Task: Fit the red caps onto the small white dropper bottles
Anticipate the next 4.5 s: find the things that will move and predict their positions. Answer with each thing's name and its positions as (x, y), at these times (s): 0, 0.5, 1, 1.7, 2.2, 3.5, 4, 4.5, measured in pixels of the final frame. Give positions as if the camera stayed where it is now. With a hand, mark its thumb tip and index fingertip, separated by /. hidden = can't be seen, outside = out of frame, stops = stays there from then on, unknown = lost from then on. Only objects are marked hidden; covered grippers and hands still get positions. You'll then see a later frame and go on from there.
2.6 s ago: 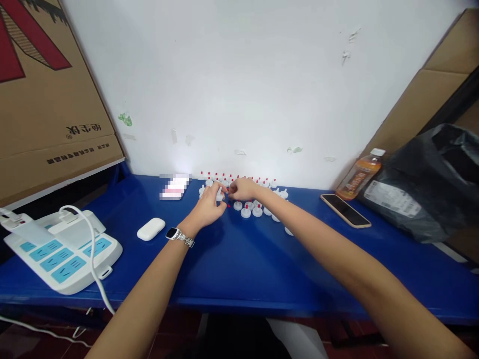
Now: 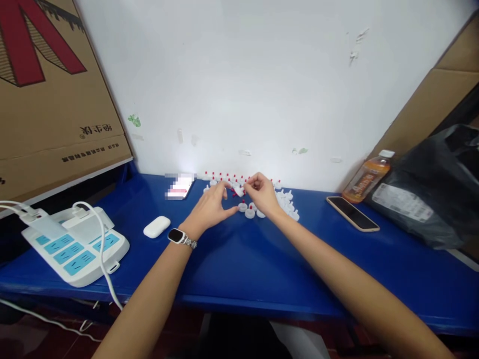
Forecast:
white dropper nozzle: (239, 190) (227, 188) (225, 188) hidden hidden hidden hidden hidden
white dropper nozzle: hidden (223, 213) (226, 213) (229, 206) (224, 202) (234, 204) stops
small red cap: hidden hidden hidden hidden (235, 190) (238, 197) stops
left hand: (237, 208)/(232, 192) (226, 210)/(225, 212) (232, 210)/(228, 213) (235, 200)/(231, 204) (231, 204)/(233, 203) (238, 211)/(240, 205) (239, 214)/(242, 209) (244, 210)/(243, 193)
right hand: (243, 186)/(246, 186) (231, 185)/(229, 184) (227, 185)/(225, 184) (236, 195)/(234, 196) (240, 195)/(237, 195) (239, 197)/(239, 199) (240, 198)/(241, 201) (240, 198)/(236, 201)

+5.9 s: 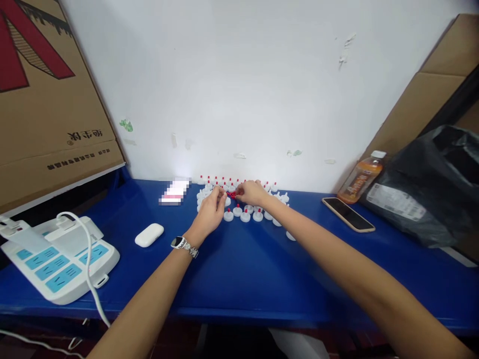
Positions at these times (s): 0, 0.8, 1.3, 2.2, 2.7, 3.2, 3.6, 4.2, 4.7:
white dropper nozzle: (222, 198) (222, 204) (227, 206) (232, 210) (225, 202) hidden hidden hidden hidden
white dropper nozzle: hidden hidden hidden hidden (202, 202) (212, 196) (224, 202) (226, 205) (229, 207)
left hand: (227, 196)/(227, 197) (228, 207)/(226, 207) (233, 210)/(231, 209) (239, 214)/(238, 201) (204, 206)/(200, 203) (220, 197)/(218, 197) (225, 196)/(230, 199) (234, 208)/(232, 206) (236, 210)/(234, 204)
right hand: (236, 197)/(237, 197) (236, 197)/(235, 199) (238, 193)/(238, 195) (234, 200)/(238, 205) (227, 197)/(227, 197) (239, 188)/(238, 192) (231, 198)/(232, 199) (234, 193)/(235, 193) (236, 195)/(235, 197)

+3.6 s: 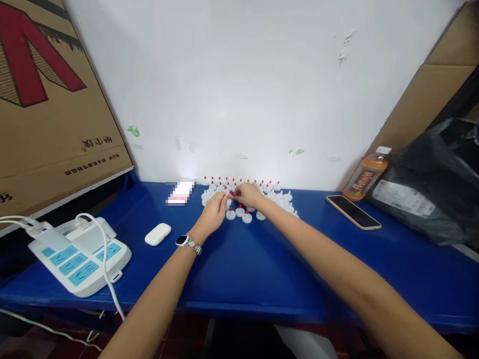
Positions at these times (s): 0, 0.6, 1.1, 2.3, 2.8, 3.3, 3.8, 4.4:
white dropper nozzle: hidden hidden hidden (204, 199) (218, 203) (229, 199) (227, 198) (235, 205)
left hand: (228, 196)/(233, 198) (237, 207)/(235, 205) (239, 209)/(237, 203) (209, 201)/(206, 193) (222, 205)/(221, 203) (235, 198)/(236, 195) (231, 196)/(236, 191) (237, 211)/(241, 205)
right hand: (235, 197)/(236, 199) (236, 192)/(238, 193) (238, 194)/(238, 196) (239, 196)/(238, 198) (240, 188)/(239, 192) (241, 195)/(239, 194) (237, 190)/(237, 192) (240, 197)/(239, 199)

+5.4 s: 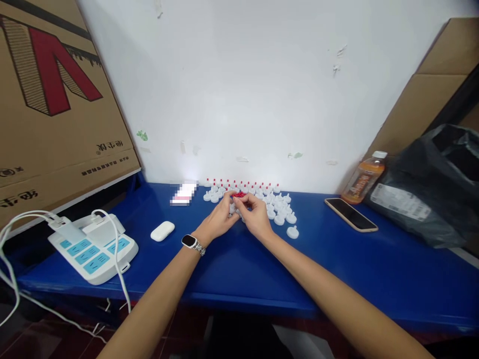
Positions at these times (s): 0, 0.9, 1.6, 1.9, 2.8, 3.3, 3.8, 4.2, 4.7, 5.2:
white dropper nozzle: (234, 207) (253, 204) hidden hidden hidden hidden hidden hidden hidden hidden
white dropper nozzle: hidden hidden hidden (208, 201) (226, 200) (225, 200) (234, 207) (235, 208) (236, 207) (240, 212)
small red cap: hidden hidden hidden hidden hidden (234, 191) (238, 200) (237, 201) (236, 197) (242, 206)
left hand: (238, 213)/(238, 194) (244, 212)/(247, 210) (217, 199)/(218, 197) (210, 203)/(210, 197) (230, 204)/(229, 203) (230, 205)/(228, 205) (238, 211)/(236, 211) (238, 212)/(236, 212) (243, 209)/(241, 202) (208, 198)/(206, 191)
right hand: (235, 200)/(235, 205) (257, 197)/(257, 198) (239, 190)/(239, 191) (214, 194)/(217, 192) (239, 195)/(240, 196) (237, 192)/(237, 194) (239, 198)/(240, 199) (238, 200)/(235, 201) (240, 197)/(238, 199) (243, 211)/(242, 214)

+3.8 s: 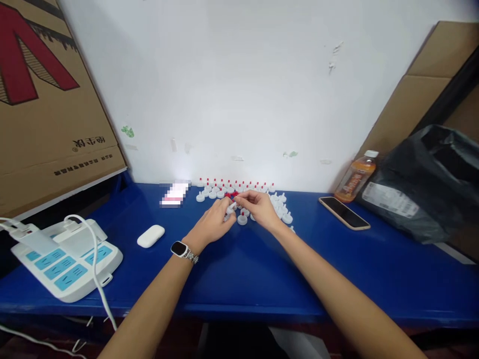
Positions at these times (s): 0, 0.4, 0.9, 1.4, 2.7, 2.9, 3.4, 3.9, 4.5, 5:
white dropper nozzle: hidden hidden hidden (199, 198) (220, 203) (220, 200) (221, 201) (221, 201) (231, 206) (234, 208)
left hand: (234, 213)/(233, 212) (235, 214)/(233, 213) (240, 210)/(238, 203) (203, 199)/(200, 192) (226, 206)/(225, 204) (224, 200)/(224, 203) (226, 203)/(225, 209) (227, 202)/(226, 207) (235, 208)/(234, 212) (237, 210)/(236, 212)
right hand: (235, 199)/(236, 200) (234, 201)/(232, 202) (237, 197)/(234, 199) (239, 212)/(238, 215) (231, 195)/(230, 197) (233, 192)/(233, 194) (239, 199)/(239, 199) (237, 194)/(237, 197) (236, 196)/(237, 199) (236, 196)/(238, 203)

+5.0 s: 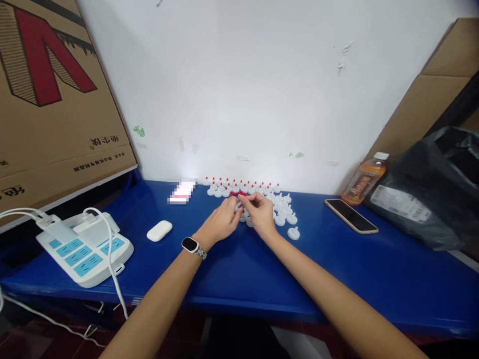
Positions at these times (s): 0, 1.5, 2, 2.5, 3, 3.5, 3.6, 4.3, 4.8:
white dropper nozzle: hidden (217, 192) (228, 198) (232, 205) (237, 206) (237, 209) (240, 209) (237, 206) (244, 198)
left hand: (242, 209)/(241, 211) (221, 192)/(221, 193) (233, 197)/(233, 200) (239, 209)/(241, 200) (241, 211)/(246, 194) (241, 214)/(246, 197) (241, 215)/(246, 193) (243, 210)/(237, 180) (216, 195)/(214, 190)
right hand: (242, 195)/(243, 202) (246, 192)/(245, 193) (241, 195)/(242, 197) (246, 193)/(244, 192) (242, 195)/(241, 197) (241, 197)/(243, 200) (243, 196)/(245, 202) (241, 196)/(242, 199) (246, 194)/(244, 194)

